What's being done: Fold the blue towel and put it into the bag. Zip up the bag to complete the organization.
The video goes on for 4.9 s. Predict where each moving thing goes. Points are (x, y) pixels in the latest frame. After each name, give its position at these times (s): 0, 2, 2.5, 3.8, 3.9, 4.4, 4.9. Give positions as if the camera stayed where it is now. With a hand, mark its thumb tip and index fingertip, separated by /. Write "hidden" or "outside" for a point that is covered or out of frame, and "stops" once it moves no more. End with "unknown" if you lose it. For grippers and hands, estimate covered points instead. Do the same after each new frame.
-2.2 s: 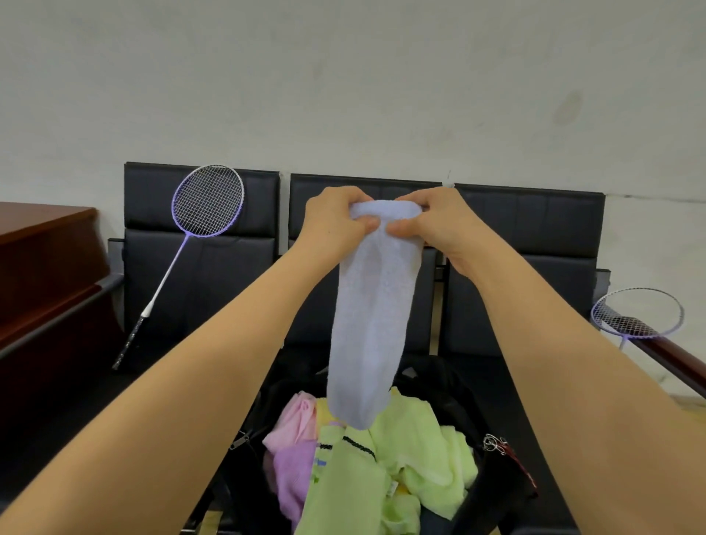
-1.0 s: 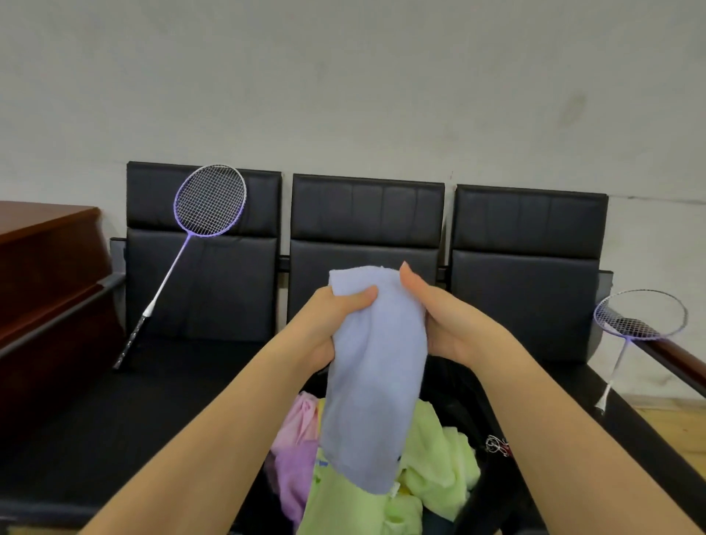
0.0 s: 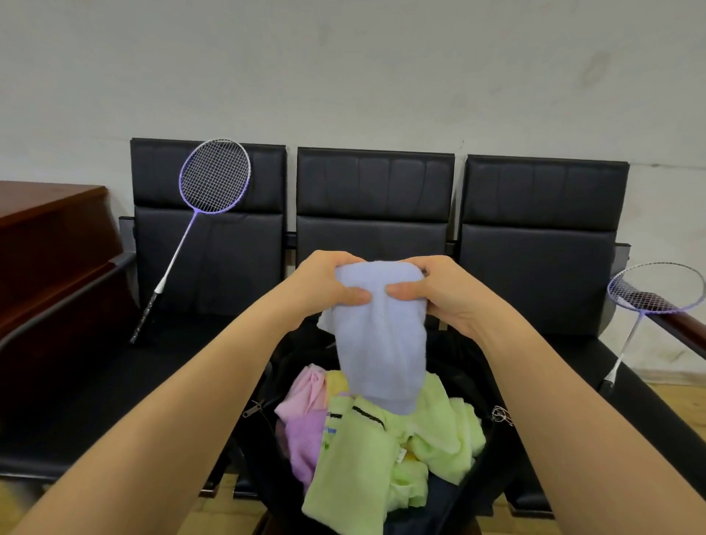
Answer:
light blue towel: (381, 333) (365, 436) (363, 396) stops
black duffel bag: (381, 436) (381, 436) (381, 436) (370, 409) (373, 405) (368, 383) (367, 411)
left hand: (368, 295)/(369, 269) (361, 429)/(359, 421) (347, 365)/(335, 373) (382, 340)/(360, 326) (386, 338)/(354, 320) (401, 310)/(385, 305) (412, 384)/(391, 372)
right hand: (385, 291)/(380, 275) (368, 408)/(361, 405) (372, 375)/(381, 366) (405, 328)/(415, 332) (408, 320)/(418, 324) (438, 300)/(445, 305) (521, 374)/(517, 386)

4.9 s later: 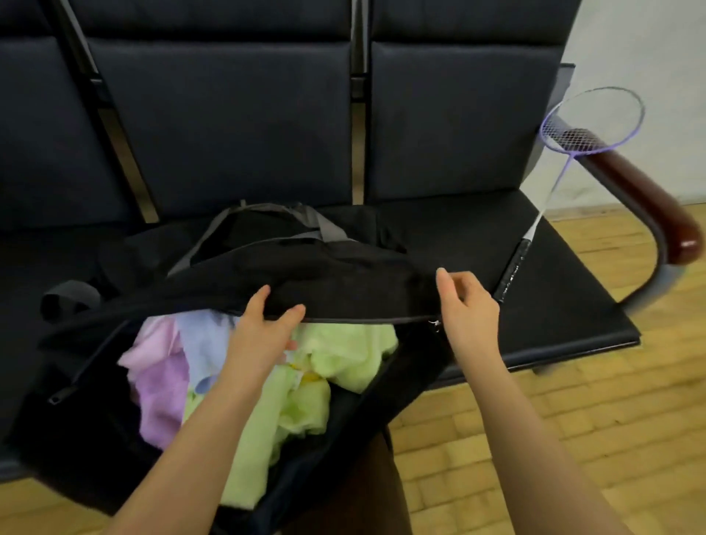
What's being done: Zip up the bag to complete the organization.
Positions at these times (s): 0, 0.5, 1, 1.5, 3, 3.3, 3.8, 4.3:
black duffel bag: (243, 347) (259, 341) (274, 340) (275, 341) (265, 346) (247, 346) (249, 347) (249, 340)
zipper pull with red lanyard: (436, 324) (442, 309) (434, 317) (451, 324) (415, 315) (365, 330) (369, 318) (339, 322)
left hand: (300, 304)/(274, 287) (435, 316)/(448, 305) (417, 317)/(412, 280) (455, 321)/(446, 312) (412, 307)/(410, 297) (355, 323)/(351, 308) (358, 309)/(354, 302) (321, 311)/(309, 308)
right hand: (441, 268)/(435, 281) (459, 296)/(447, 311) (465, 287)/(442, 310) (480, 287)/(466, 315) (446, 280)/(444, 296) (450, 277)/(451, 291) (381, 300)/(372, 286) (397, 286)/(399, 291)

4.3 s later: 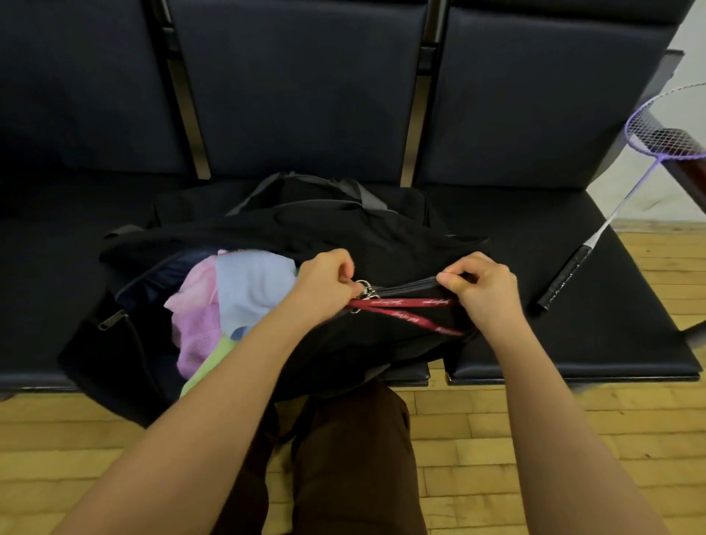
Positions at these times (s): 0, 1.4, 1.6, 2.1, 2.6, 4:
black duffel bag: (281, 303) (269, 291) (265, 292) (241, 295) (207, 286) (202, 281)
zipper pull with red lanyard: (372, 300) (209, 294) (199, 297) (130, 296) (59, 307) (51, 310)
left hand: (356, 286)/(346, 280) (218, 272)/(178, 266) (204, 276)/(160, 271) (142, 263)/(85, 266) (73, 276)/(14, 283) (46, 288)/(7, 300)
right hand: (437, 273)/(439, 278) (245, 289)/(250, 270) (257, 284)/(260, 286) (166, 291)/(166, 280) (94, 298)/(93, 279) (89, 272)/(78, 282)

